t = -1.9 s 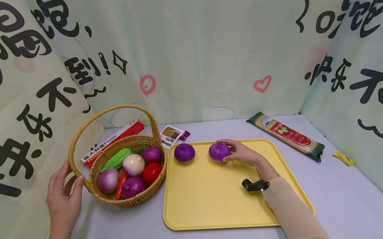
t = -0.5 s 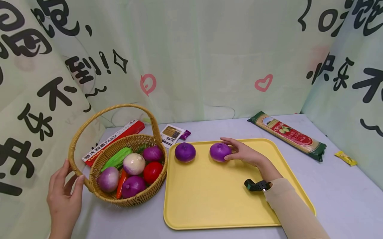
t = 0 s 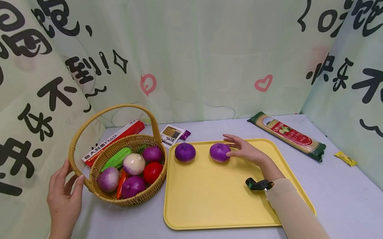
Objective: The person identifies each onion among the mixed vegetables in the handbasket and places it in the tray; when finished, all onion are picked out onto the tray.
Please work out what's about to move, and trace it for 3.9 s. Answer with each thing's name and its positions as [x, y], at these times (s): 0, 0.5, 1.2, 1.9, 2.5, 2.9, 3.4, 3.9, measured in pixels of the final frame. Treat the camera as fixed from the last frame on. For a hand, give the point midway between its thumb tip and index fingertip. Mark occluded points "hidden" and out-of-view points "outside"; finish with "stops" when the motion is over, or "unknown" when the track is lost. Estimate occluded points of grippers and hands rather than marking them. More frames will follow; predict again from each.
right hand: [229, 144] [232, 140] [237, 131] [233, 128] [216, 124] [199, 123] [176, 126] [156, 128]

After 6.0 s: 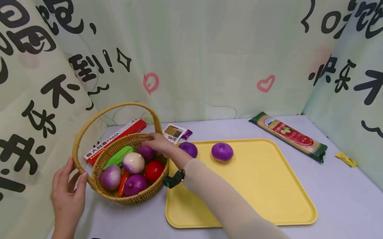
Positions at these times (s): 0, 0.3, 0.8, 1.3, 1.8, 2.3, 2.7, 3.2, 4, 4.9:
magenta onion: [147, 152] [148, 151] [147, 151] [141, 152] [141, 154] [141, 153] [142, 153] [141, 150] [140, 147] [141, 140]
right hand: [149, 140] [150, 139] [148, 140] [146, 145] [147, 154] [148, 154] [147, 150] [146, 146] [145, 141] [146, 139]

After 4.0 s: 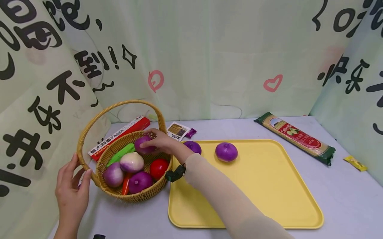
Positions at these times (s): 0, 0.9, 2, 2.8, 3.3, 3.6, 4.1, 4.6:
magenta onion: [144, 145] [145, 138] [173, 133] [223, 127] [252, 134] [258, 139] [265, 150] [266, 153]
right hand: [149, 140] [150, 137] [176, 133] [227, 126] [255, 132] [261, 138] [267, 148] [269, 151]

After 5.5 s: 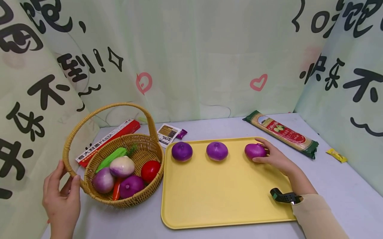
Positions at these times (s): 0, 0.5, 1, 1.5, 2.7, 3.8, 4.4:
right hand: [257, 147] [259, 146] [260, 144] [262, 139] [247, 125] [211, 120] [185, 123]

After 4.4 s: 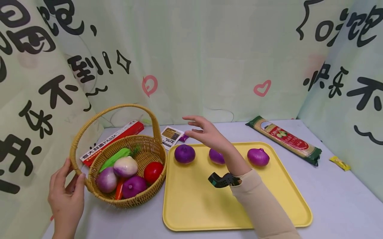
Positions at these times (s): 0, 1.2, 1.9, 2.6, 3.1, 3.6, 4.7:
white onion with purple base: [126, 167] [126, 167] [126, 167] [126, 167] [125, 166] [128, 164] [141, 144]
right hand: [189, 125] [140, 135] [131, 142] [129, 158] [129, 160] [130, 161] [143, 140]

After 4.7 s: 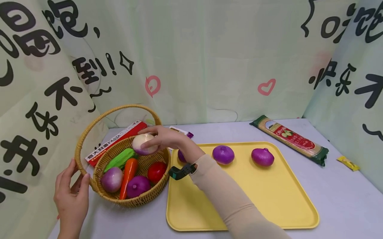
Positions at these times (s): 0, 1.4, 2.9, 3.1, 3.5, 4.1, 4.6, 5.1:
white onion with purple base: [144, 144] [172, 143] [184, 163] [185, 168] [186, 179] [190, 189] [191, 193] [189, 194]
right hand: [146, 140] [174, 139] [185, 160] [186, 165] [187, 176] [191, 186] [192, 189] [194, 187]

